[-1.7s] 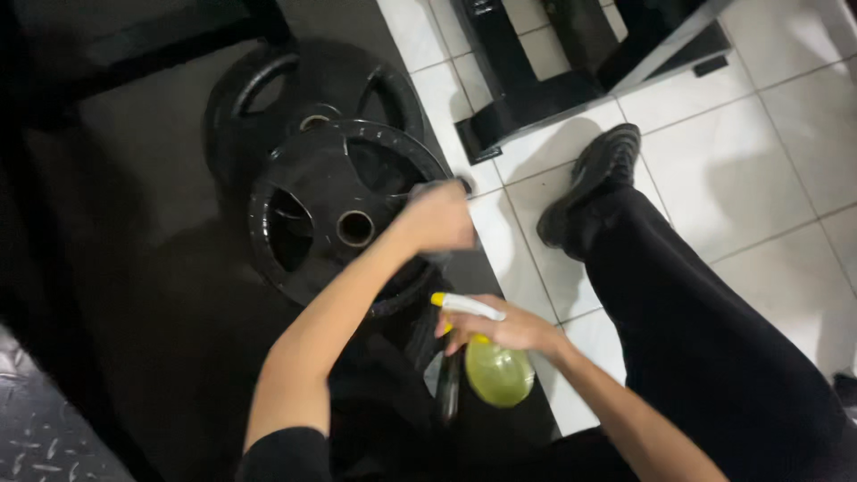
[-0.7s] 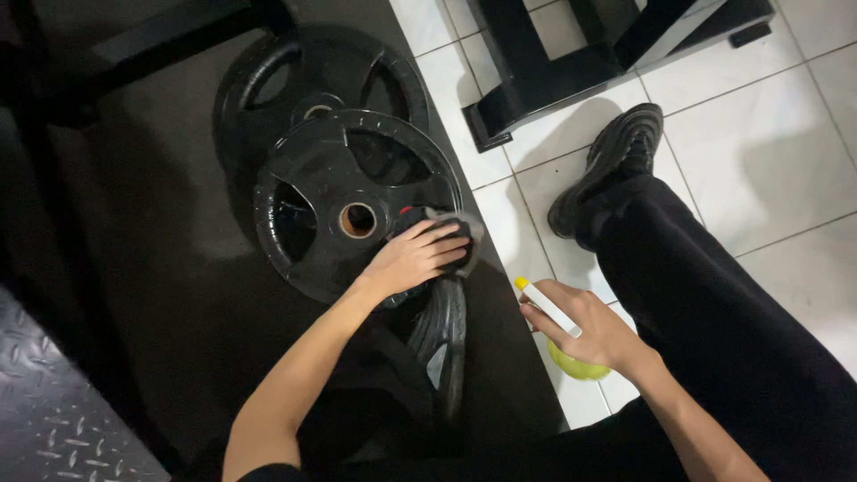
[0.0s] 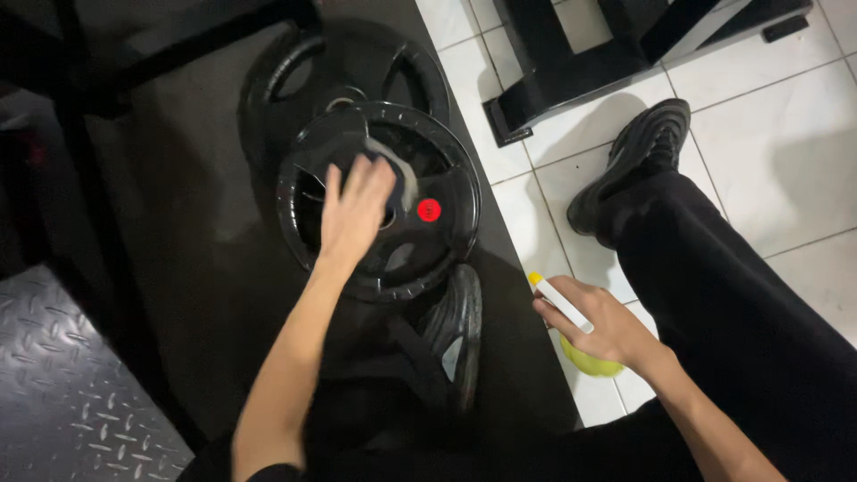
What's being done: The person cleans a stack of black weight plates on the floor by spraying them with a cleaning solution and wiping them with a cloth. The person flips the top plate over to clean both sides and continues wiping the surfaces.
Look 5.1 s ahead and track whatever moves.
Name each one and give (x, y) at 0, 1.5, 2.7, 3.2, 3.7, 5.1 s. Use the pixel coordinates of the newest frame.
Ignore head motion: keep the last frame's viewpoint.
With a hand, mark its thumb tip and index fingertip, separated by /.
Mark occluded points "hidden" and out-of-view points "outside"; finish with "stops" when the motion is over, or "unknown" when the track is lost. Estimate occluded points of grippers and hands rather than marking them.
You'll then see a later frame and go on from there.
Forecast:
dark round cleaning cloth with gray edge: (379, 178) (433, 214) (430, 271) (339, 282) (342, 263) (350, 133)
left hand: (388, 205)/(394, 173) (431, 234)/(445, 206) (438, 293)/(445, 261) (327, 293)/(331, 270) (373, 287)/(371, 254) (397, 132)/(385, 106)

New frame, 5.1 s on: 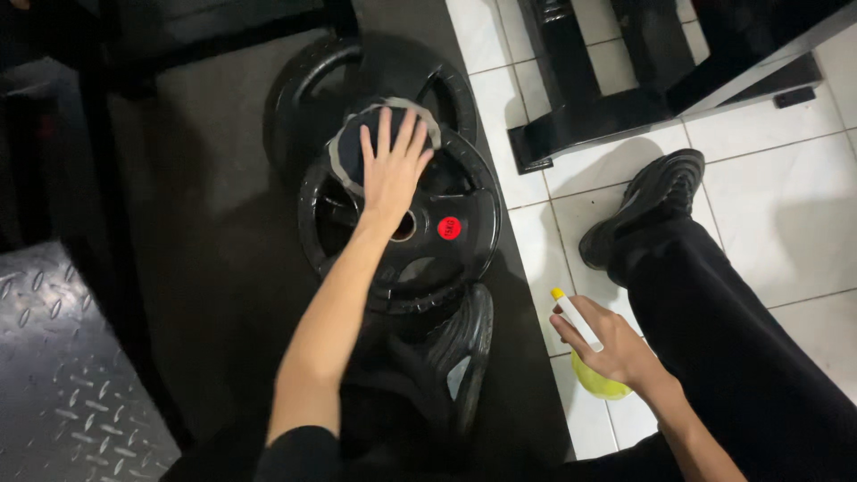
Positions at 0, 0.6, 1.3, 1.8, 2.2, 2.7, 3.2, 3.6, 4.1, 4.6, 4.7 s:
yellow-green spray bottle with white trigger head: (595, 352) (599, 353) (603, 352) (597, 355) (596, 366) (599, 370) (592, 360) (590, 360) (596, 363) stops
dark round cleaning cloth with gray edge: (383, 145) (340, 140) (369, 163) (344, 187) (398, 297) (343, 204) (374, 223) (383, 232) (377, 225) (380, 244) (402, 248)
left hand: (429, 149)/(420, 123) (350, 132)/(344, 114) (411, 186)/(407, 165) (372, 216)/(366, 187) (411, 335)/(422, 314) (353, 231)/(350, 209) (408, 241)/(399, 228) (418, 233)/(411, 233) (397, 269)/(395, 221) (419, 235)/(399, 240) (409, 214)/(404, 225)
right hand: (551, 320)/(556, 318) (557, 320)/(559, 317) (563, 321)/(567, 316) (556, 322)/(559, 318) (551, 337)/(554, 323) (553, 339)/(553, 328) (547, 330)/(553, 323) (545, 332)/(551, 322) (555, 333)/(559, 325) stops

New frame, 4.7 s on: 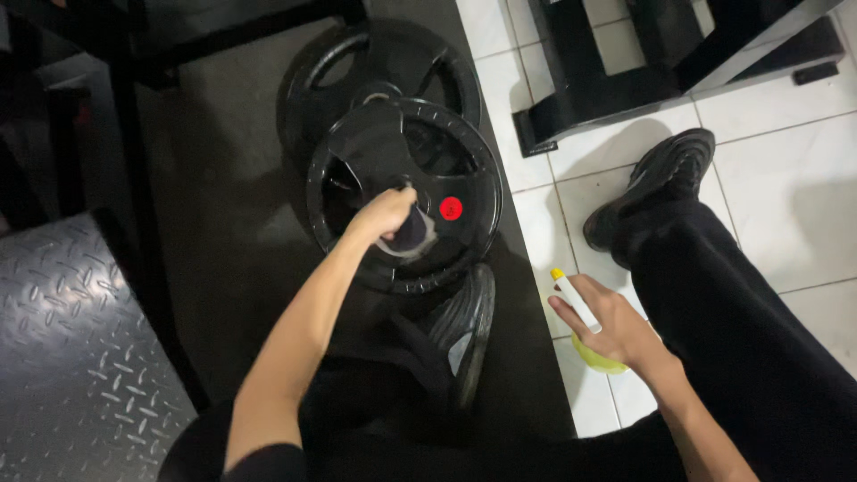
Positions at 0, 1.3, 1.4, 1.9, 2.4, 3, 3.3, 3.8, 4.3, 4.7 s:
yellow-green spray bottle with white trigger head: (592, 329) (588, 339) (587, 340) (586, 336) (585, 333) (585, 333) (581, 338) (525, 302) (482, 241) (480, 242)
dark round cleaning cloth with gray edge: (407, 230) (424, 218) (417, 216) (408, 222) (415, 230) (382, 260) (346, 266) (344, 255) stops
left hand: (413, 196)/(409, 208) (411, 239)/(402, 208) (400, 231)/(398, 209) (385, 216)/(398, 202) (451, 238)/(415, 216) (379, 275)/(391, 246) (340, 294)/(347, 253) (352, 283)/(345, 242) stops
right hand: (554, 303)/(557, 293) (544, 310)/(548, 302) (545, 309)/(549, 303) (547, 308)/(550, 301) (545, 307)/(550, 299) (547, 310)/(552, 299) (541, 313)/(544, 301) (474, 278)/(486, 278) (422, 244)/(437, 228) (420, 242)/(439, 226)

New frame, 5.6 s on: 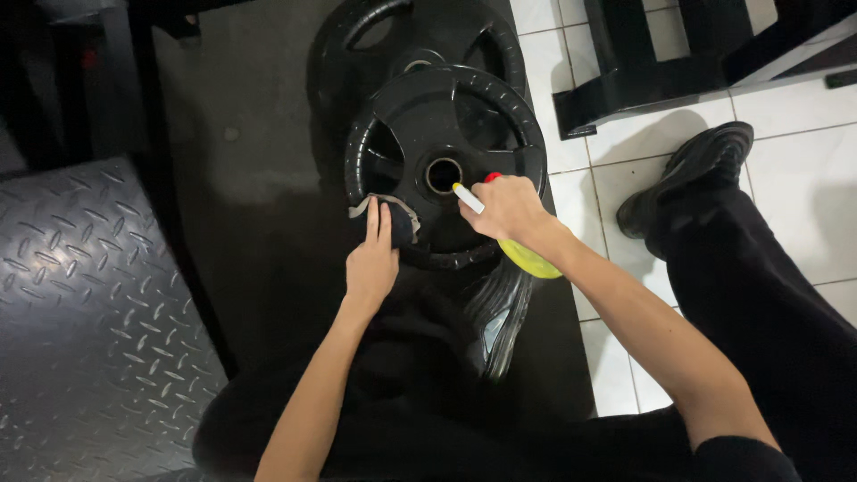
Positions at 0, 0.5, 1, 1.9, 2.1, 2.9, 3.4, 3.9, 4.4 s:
yellow-green spray bottle with white trigger head: (512, 237) (546, 255) (546, 280) (548, 282) (549, 281) (547, 283) (549, 283) stops
dark round cleaning cloth with gray edge: (386, 221) (399, 208) (436, 189) (436, 165) (426, 170) (451, 190) (453, 185) (438, 184) (431, 159)
left hand: (392, 253)/(386, 205) (411, 223)/(405, 197) (471, 181)/(453, 180) (452, 189)/(451, 180) (447, 198)/(447, 187) (442, 174)/(437, 177) (466, 168)/(449, 173) (441, 203)/(434, 193) (436, 188)/(424, 186)
right hand: (462, 210)/(486, 212) (504, 230)/(522, 230) (519, 249)/(529, 250) (523, 252)/(532, 250) stops

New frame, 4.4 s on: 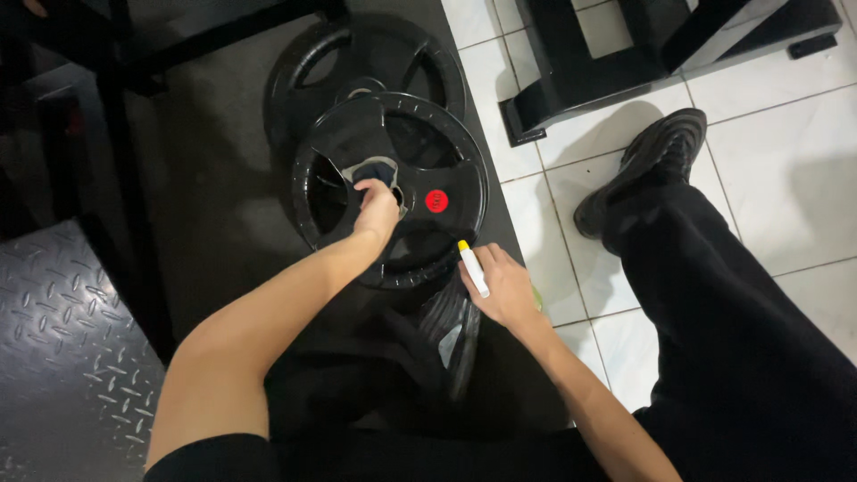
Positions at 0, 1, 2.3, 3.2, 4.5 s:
dark round cleaning cloth with gray edge: (374, 182) (395, 186) (346, 254) (351, 201) (403, 219)
left hand: (381, 210)/(371, 209) (382, 182)/(384, 186) (327, 282)/(353, 253) (355, 227)/(362, 206) (398, 242)/(409, 219)

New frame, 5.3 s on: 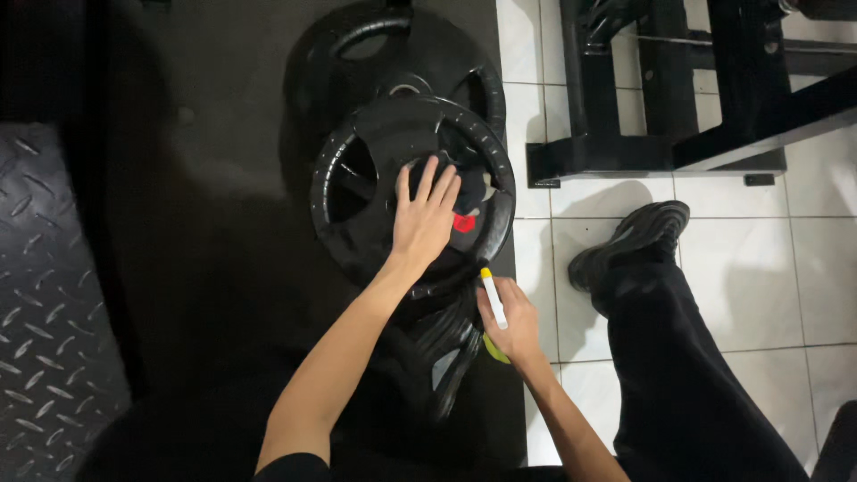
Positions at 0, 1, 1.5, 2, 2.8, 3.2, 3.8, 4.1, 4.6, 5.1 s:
dark round cleaning cloth with gray edge: (453, 185) (447, 247) (447, 247) (440, 233) (428, 176) (480, 237) (433, 195) (448, 179) (395, 114) (385, 171)
left hand: (450, 210)/(458, 179) (446, 207)/(451, 193) (458, 216)/(456, 201) (453, 252)/(470, 236) (421, 187)/(436, 171) (485, 237)/(499, 234) (434, 194)/(446, 187) (432, 186)/(452, 172) (378, 126)/(395, 100) (386, 173)/(392, 162)

